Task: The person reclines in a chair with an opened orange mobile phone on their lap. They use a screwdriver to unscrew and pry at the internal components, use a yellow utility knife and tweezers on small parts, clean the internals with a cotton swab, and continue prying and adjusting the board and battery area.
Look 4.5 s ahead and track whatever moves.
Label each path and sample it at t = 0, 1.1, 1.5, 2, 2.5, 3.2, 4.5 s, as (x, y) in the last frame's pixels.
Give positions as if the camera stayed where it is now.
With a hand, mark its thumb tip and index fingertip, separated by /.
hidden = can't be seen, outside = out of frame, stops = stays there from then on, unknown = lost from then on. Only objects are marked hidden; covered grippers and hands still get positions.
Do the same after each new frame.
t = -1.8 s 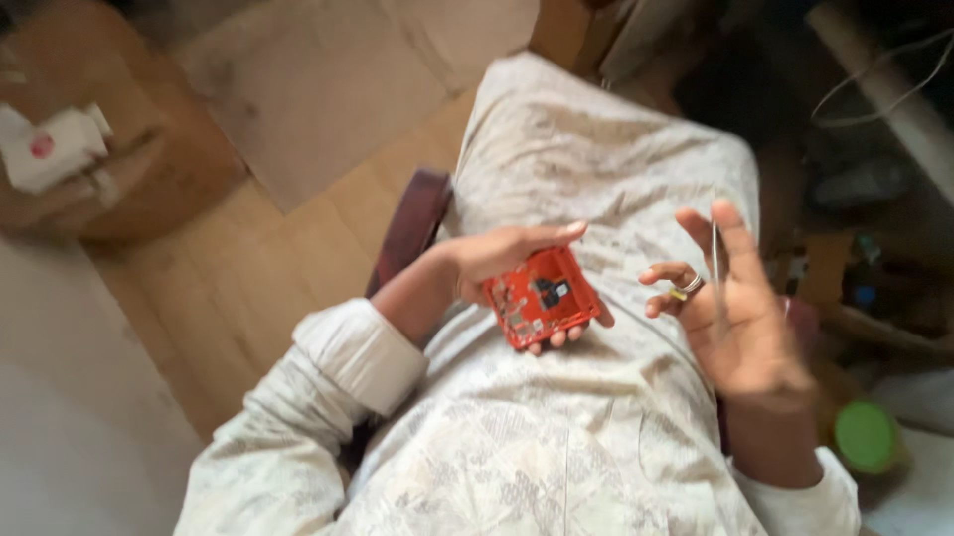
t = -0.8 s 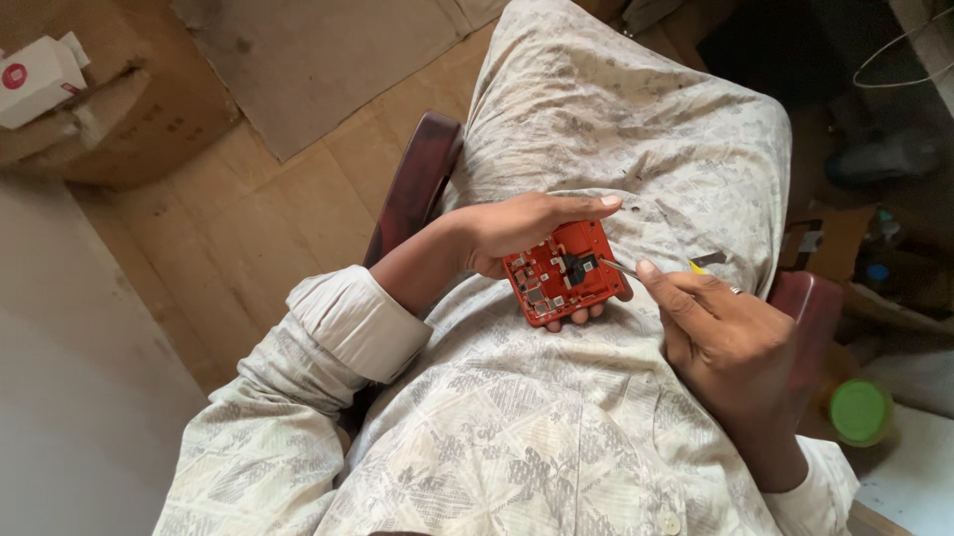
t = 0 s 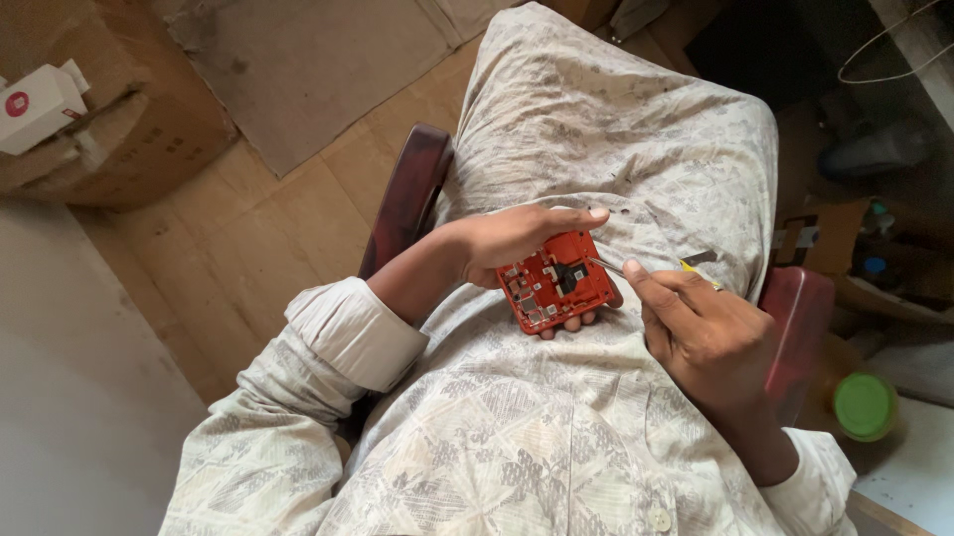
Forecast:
left hand: (603, 208)/(603, 299) (600, 207)/(602, 297) (604, 209)/(601, 289) (600, 213)/(602, 277) (599, 219)/(602, 279) (598, 215)/(600, 240) (596, 215)/(605, 247)

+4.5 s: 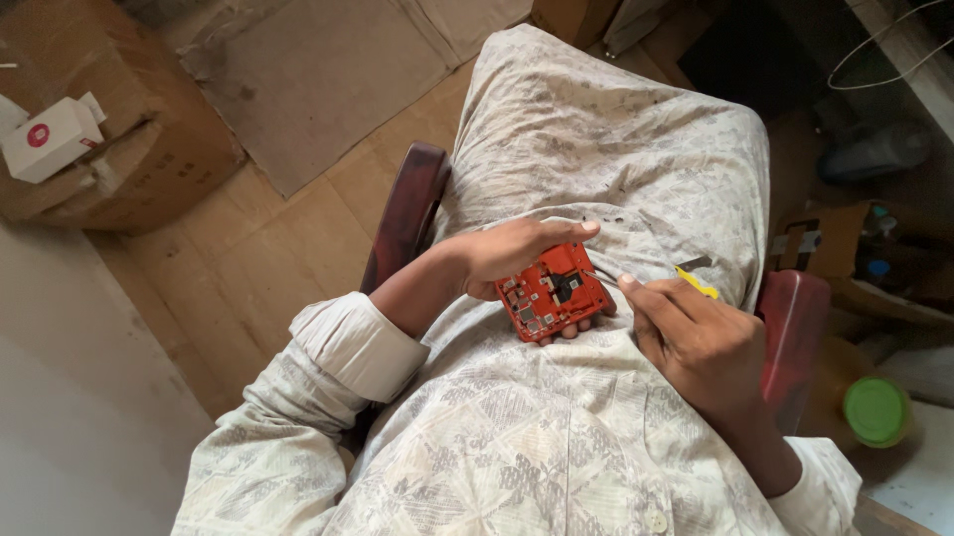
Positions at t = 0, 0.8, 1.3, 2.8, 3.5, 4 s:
opened orange mobile phone: (549, 290) (550, 289) (550, 283) (587, 279) (591, 283) (589, 257)
metal tweezers: (613, 280) (618, 274) (659, 280) (736, 265) (727, 267) hidden
left hand: (592, 226)/(604, 257) (594, 218)/(593, 297) (583, 197)/(607, 299) (544, 162)/(669, 267) (554, 167)/(674, 271) (531, 158)/(662, 220)
right hand: (631, 305)/(626, 284) (635, 294)/(633, 275) (653, 288)/(645, 277) (759, 262)/(742, 278) (751, 272)/(734, 280) (735, 262)/(748, 260)

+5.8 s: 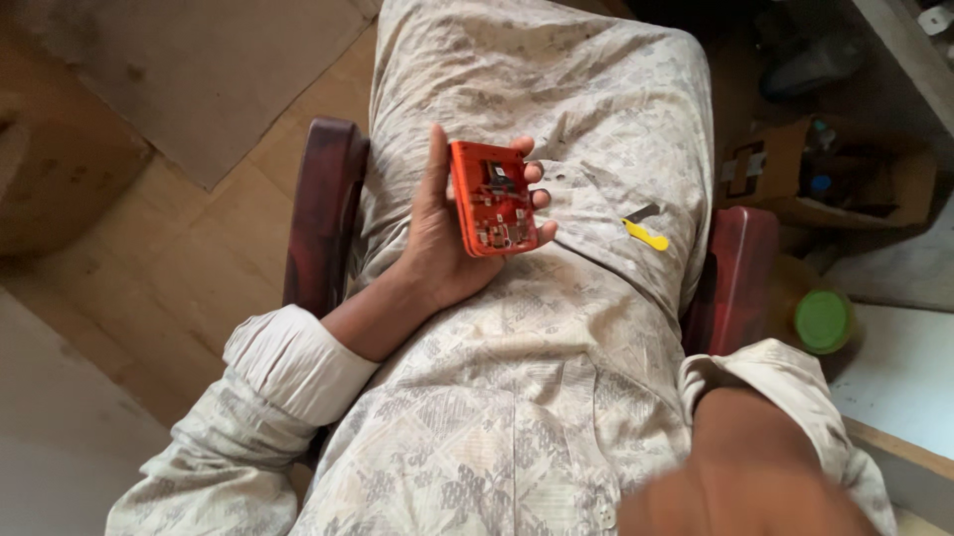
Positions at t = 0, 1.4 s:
opened orange mobile phone: (493, 198) (529, 218)
left hand: (431, 131)/(527, 146) (467, 110)/(577, 150)

